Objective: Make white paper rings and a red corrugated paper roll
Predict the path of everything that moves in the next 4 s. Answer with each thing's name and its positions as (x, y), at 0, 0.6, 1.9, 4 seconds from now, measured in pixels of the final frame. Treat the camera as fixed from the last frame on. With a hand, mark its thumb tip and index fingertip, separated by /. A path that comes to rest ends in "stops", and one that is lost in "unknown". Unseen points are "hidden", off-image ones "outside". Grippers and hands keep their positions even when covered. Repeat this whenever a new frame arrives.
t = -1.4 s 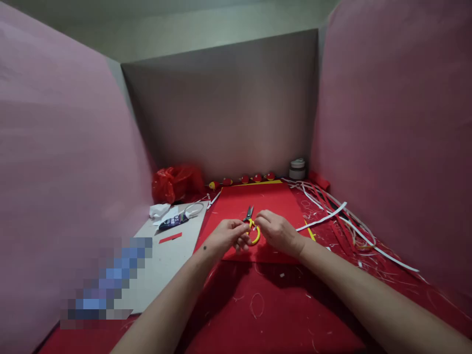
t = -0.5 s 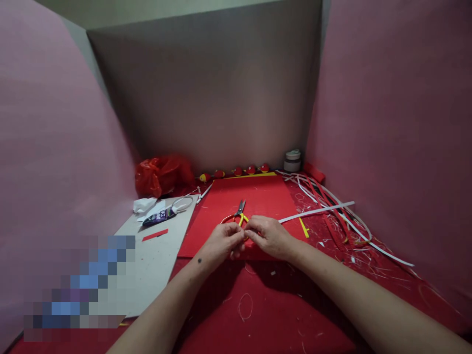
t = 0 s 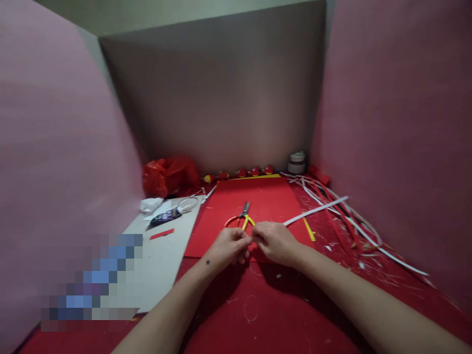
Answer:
long white paper strip: (302, 215) (302, 223) (312, 212) hidden
white paper ring: (187, 205) (187, 205) (194, 198) hidden
left hand: (259, 238)/(252, 247) (257, 244)/(256, 249) (188, 194)/(183, 192) (253, 239)/(257, 234)

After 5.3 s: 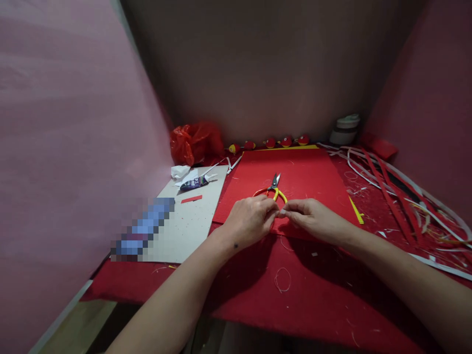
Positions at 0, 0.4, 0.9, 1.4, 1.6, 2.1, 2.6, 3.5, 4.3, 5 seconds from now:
scissors with red and yellow handles: (272, 191) (272, 191) (272, 191) (272, 191) (272, 191) (272, 191) (272, 191) (272, 191) (272, 191) (237, 177)
long white paper strip: (428, 262) (407, 249) (403, 248) (398, 247) (396, 245) (385, 238) (383, 229) (374, 219) (389, 224) (406, 223)
white paper ring: hidden hidden (253, 202) (252, 203) (253, 203) hidden hidden (273, 211) (272, 202) (283, 192)
left hand: (277, 212)/(278, 213) (278, 213)/(277, 215) (277, 214)/(274, 217) (278, 215)/(274, 216) (277, 214)/(273, 215) (275, 212)/(273, 215) (274, 213)/(277, 215) (274, 211)/(279, 211) (263, 191)/(267, 189) (242, 194)/(241, 194)
right hand: (282, 213)/(284, 223) (284, 215)/(282, 224) (283, 218)/(280, 225) (286, 218)/(279, 224) (286, 219)/(278, 223) (282, 215)/(285, 226) (283, 214)/(281, 224) (288, 217)/(281, 222) (294, 197)/(291, 204) (294, 195)/(292, 202)

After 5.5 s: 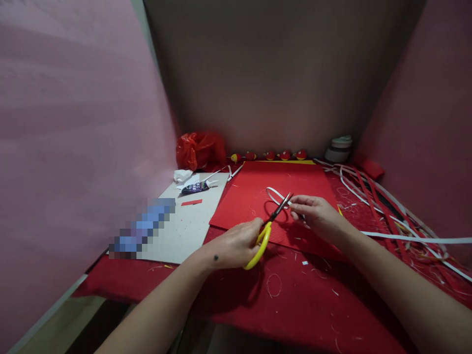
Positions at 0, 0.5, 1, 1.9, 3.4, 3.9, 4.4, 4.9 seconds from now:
scissors with red and yellow handles: (267, 228) (261, 231) (264, 231) (268, 230) (231, 215) stops
long white paper strip: (387, 236) (384, 236) (384, 238) (366, 236) (388, 247) (389, 246) (365, 237) (365, 240)
white paper ring: (278, 197) (273, 201) (275, 203) (268, 208) (270, 208) (262, 209) (258, 206) (258, 206)
left hand: (265, 245)/(260, 241) (258, 255)/(252, 252) (257, 249)/(253, 250) (264, 247)/(260, 245) (265, 219)/(259, 212) (265, 213)/(264, 214) (280, 217)/(275, 225) (282, 220)/(278, 225)
right hand: (290, 207)/(287, 208) (288, 210)/(290, 210) (292, 204)/(292, 204) (287, 210)/(288, 209) (287, 209)/(287, 209) (291, 208)/(290, 208) (280, 219)/(282, 216) (280, 219)/(287, 225)

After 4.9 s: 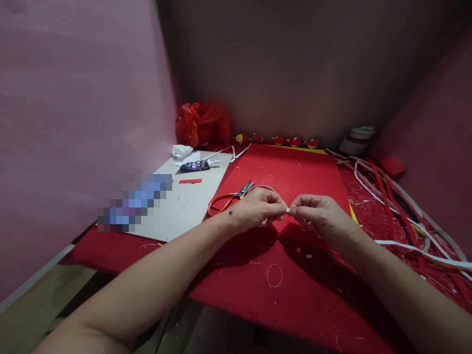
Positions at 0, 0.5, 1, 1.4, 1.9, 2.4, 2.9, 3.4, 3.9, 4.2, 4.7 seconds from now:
long white paper strip: (391, 243) (396, 246) (387, 241) (387, 242) (395, 243) (408, 250) (442, 278) (436, 273) (422, 264) (420, 264) (424, 270)
white paper ring: (264, 192) (264, 192) (264, 192) (264, 192) (264, 192) (264, 192) (266, 191) (273, 196) (275, 204) stops
small white paper scrap: hidden hidden hidden hidden (279, 200) (279, 260) stops
left hand: (291, 210)/(285, 215) (284, 200)/(286, 204) (285, 206)/(286, 210) (285, 208)/(287, 215) (278, 201)/(281, 206) (289, 220)/(287, 223) (276, 203)/(277, 205) (282, 199)/(280, 203) (289, 197)/(287, 199) (281, 193)/(284, 178) (285, 206)/(284, 206)
right hand: (289, 209)/(295, 216) (292, 206)/(299, 211) (289, 206)/(296, 213) (287, 208)/(295, 217) (297, 204)/(300, 208) (301, 198)/(307, 202) (304, 196)/(311, 202) (301, 196)/(303, 199) (296, 201)/(297, 201) stops

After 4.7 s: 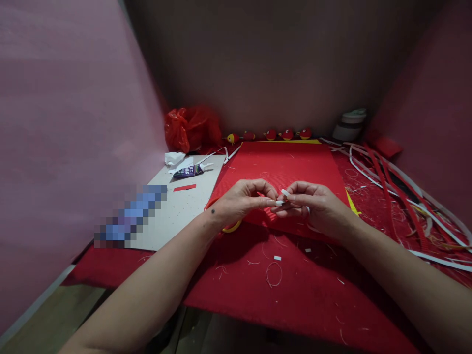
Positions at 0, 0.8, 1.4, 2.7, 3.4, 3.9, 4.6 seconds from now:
long white paper strip: (420, 255) (431, 261) (416, 253) (385, 230) (384, 230) (385, 229) (388, 229)
left hand: (277, 202)/(276, 203) (273, 210)/(274, 213) (274, 211)/(275, 213) (275, 213)/(275, 217) (266, 208)/(273, 203) (274, 210)/(278, 203) (275, 205)/(273, 206)
right hand: (289, 197)/(290, 196) (284, 209)/(286, 212) (278, 212)/(284, 219) (284, 214)/(281, 222) (285, 211)/(292, 221) (286, 208)/(289, 217) (285, 205)/(294, 219)

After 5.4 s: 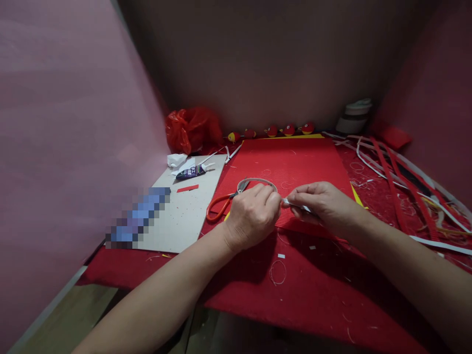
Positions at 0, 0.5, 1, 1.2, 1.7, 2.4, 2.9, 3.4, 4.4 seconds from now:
scissors with red and yellow handles: (230, 199) (230, 199) (230, 199) (230, 199) (230, 199) (233, 203) (259, 224) (273, 230) (265, 227)
long white paper strip: (424, 241) (420, 238) (407, 234) (405, 233) (422, 237) (408, 228) (409, 227) (414, 229) (421, 196)
white paper ring: (258, 189) (269, 198) (269, 201) (269, 200) (273, 190) (263, 195) (264, 192) (265, 192) (261, 196)
left hand: (279, 200)/(273, 207) (278, 199)/(275, 201) (283, 204)/(274, 206) (284, 205)/(276, 207) (276, 200)/(284, 181) (230, 217)/(229, 210) (259, 259)/(257, 240) (275, 267)/(284, 247) (279, 252)/(284, 245)
right hand: (287, 199)/(296, 213) (286, 202)/(293, 211) (286, 206)/(293, 216) (288, 209)/(293, 217) (292, 194)/(294, 201) (287, 197)/(290, 205) (291, 193)/(294, 200) (294, 190)/(299, 199) (293, 189)/(296, 191)

